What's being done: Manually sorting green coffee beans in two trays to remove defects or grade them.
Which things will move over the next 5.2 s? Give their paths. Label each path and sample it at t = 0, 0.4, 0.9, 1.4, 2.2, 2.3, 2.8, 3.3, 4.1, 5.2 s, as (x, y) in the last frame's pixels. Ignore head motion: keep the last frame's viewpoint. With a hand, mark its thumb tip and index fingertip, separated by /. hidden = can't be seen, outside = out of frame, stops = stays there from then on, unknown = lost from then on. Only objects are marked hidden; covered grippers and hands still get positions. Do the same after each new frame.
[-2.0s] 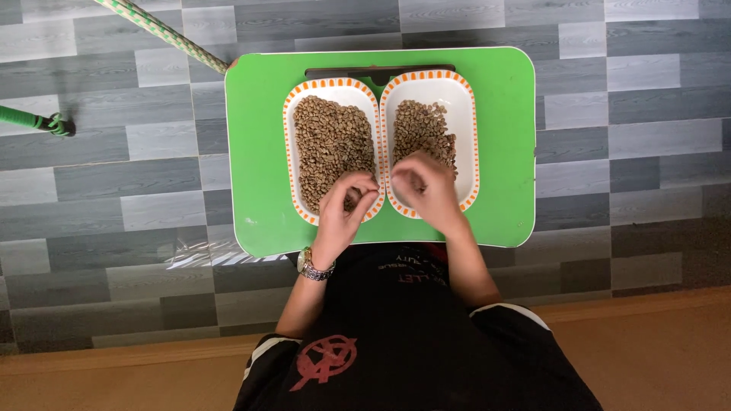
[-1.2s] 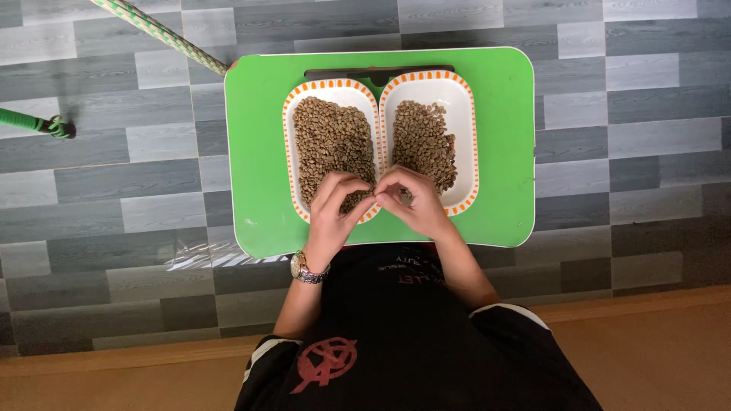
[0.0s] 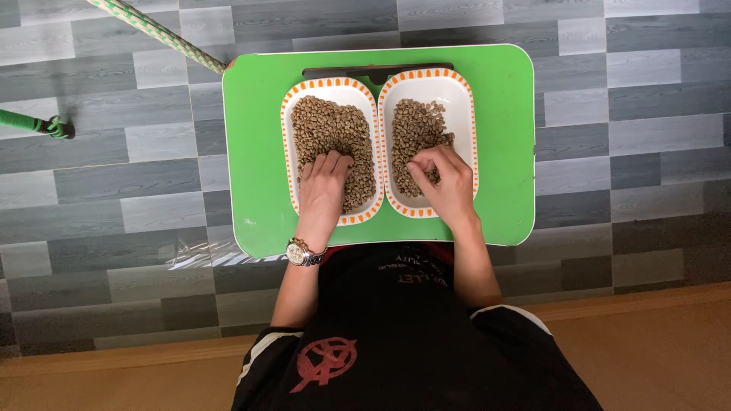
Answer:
small handful of green coffee beans: (331, 163) (330, 165) (334, 170) (335, 174) (337, 179) (337, 179) (336, 185) (334, 177) (340, 185) (351, 192)
single green coffee bean: hidden hidden hidden hidden (356, 170) (362, 169) (418, 139) hidden hidden hidden
left hand: (351, 168)/(352, 162) (351, 163)/(351, 162) (348, 165)/(351, 165) (348, 170)/(352, 169) (349, 173)/(354, 170) (351, 174)/(355, 172) (350, 178)/(355, 172) (325, 162)/(335, 157) (325, 160)/(333, 176) (348, 174)/(357, 182)
right hand: (412, 163)/(416, 162) (406, 164)/(408, 164) (380, 171)/(380, 166) (356, 166)/(357, 164) (361, 172)/(361, 169) (370, 169)/(368, 167) (420, 145)/(422, 140) (385, 162)/(386, 158) (361, 186)/(360, 179) (362, 181)/(354, 182)

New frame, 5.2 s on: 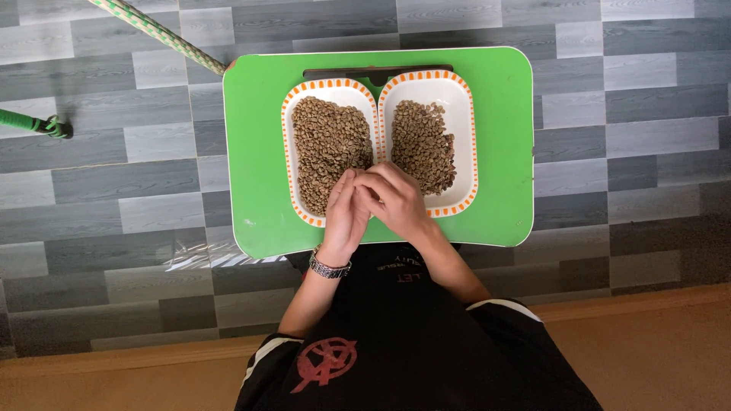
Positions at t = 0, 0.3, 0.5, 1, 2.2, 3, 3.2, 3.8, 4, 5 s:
left hand: (349, 174)/(359, 182) (345, 170)/(355, 165) (348, 173)/(351, 160) (349, 185)/(356, 155) (349, 185)/(351, 156) (349, 190)/(351, 153) (347, 190)/(351, 153) (351, 191)/(356, 155) (351, 190)/(357, 156) (332, 176)/(357, 157)
right hand: (364, 181)/(356, 182) (393, 165)/(387, 164) (424, 155)/(419, 154) (384, 177)/(383, 175) (354, 193)/(355, 189) (405, 163)/(402, 163) (422, 159)/(422, 157) (366, 190)/(368, 184) (354, 194)/(354, 182) (353, 193)/(349, 189)

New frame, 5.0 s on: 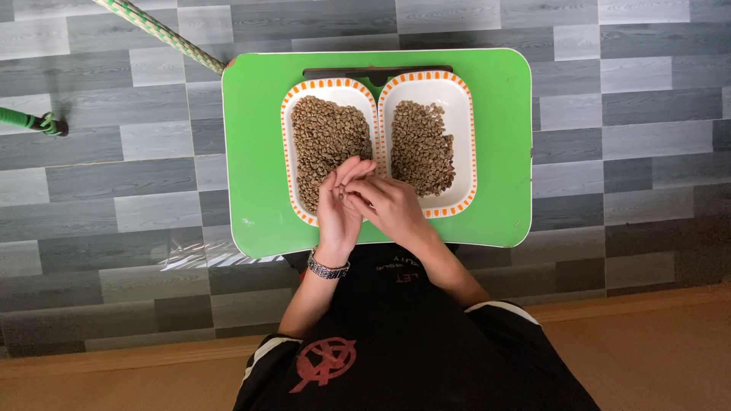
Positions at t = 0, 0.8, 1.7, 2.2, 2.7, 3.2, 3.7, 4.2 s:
left hand: (332, 175)/(357, 157) (342, 174)/(354, 152) (350, 195)/(352, 153) (352, 193)/(358, 155) (346, 193)/(359, 157) (352, 190)/(357, 156) (331, 183)/(350, 156) (327, 183)/(348, 158)
right hand: (353, 193)/(349, 188) (349, 193)/(345, 190) (402, 173)/(402, 173) (368, 192)/(367, 183) (355, 195)/(350, 192) (355, 192)/(353, 190) (350, 199)/(345, 192) (349, 203)/(343, 197)

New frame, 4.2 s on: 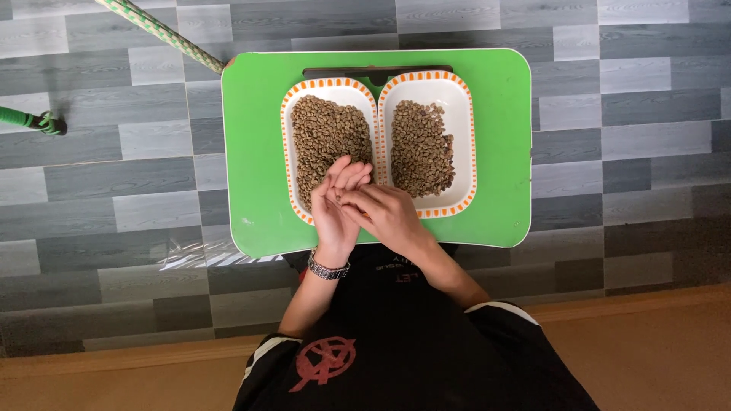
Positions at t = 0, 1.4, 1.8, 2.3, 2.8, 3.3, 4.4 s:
left hand: (326, 183)/(348, 158) (327, 178)/(351, 154) (338, 176)/(347, 152) (321, 172)/(332, 173) (323, 174)/(338, 179) (318, 178)/(341, 177) (352, 195)/(353, 170)
right hand: (349, 203)/(343, 197) (346, 201)/(336, 191) (345, 199)/(345, 201) (385, 184)/(385, 184) (373, 196)/(370, 193) (346, 206)/(343, 196) (417, 184)/(419, 187)

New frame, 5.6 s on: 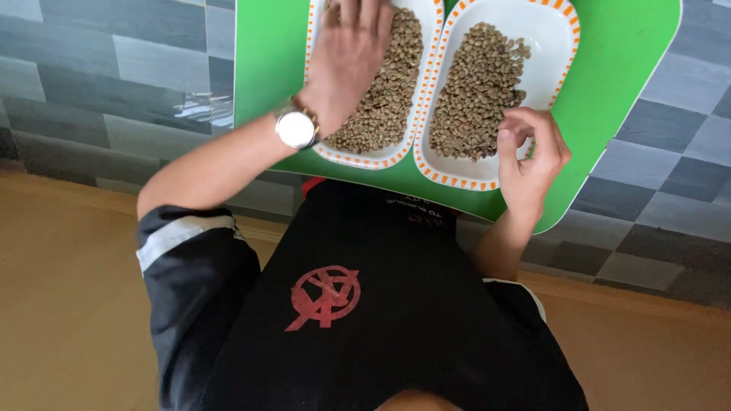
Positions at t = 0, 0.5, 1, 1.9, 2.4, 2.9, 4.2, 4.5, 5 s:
right hand: (502, 125)/(508, 113) (495, 122)/(500, 110) (493, 124)/(498, 109) (460, 113)/(465, 105) (469, 93)/(476, 99) (454, 90)/(462, 88) (390, 96)/(400, 78) (390, 86)/(398, 84) (389, 81)/(393, 84)

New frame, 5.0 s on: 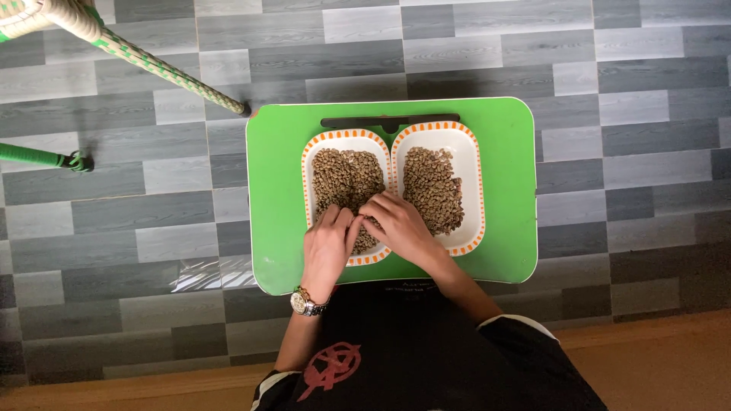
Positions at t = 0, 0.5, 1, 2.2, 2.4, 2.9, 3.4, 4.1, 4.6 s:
left hand: (363, 218)/(349, 229) (361, 215)/(354, 218) (387, 227)/(376, 229) (369, 222)/(360, 225) (381, 224)/(371, 225) (385, 224)/(375, 225) (385, 220)/(384, 220) (390, 226)/(381, 229) (372, 220)/(359, 209)
right hand: (364, 216)/(367, 217) (420, 199)/(420, 195) (382, 225)/(390, 225) (398, 217)/(397, 212) (382, 221)/(386, 219) (385, 221)/(387, 226) (421, 200)/(427, 192) (383, 227)/(387, 230) (433, 201)/(434, 197)

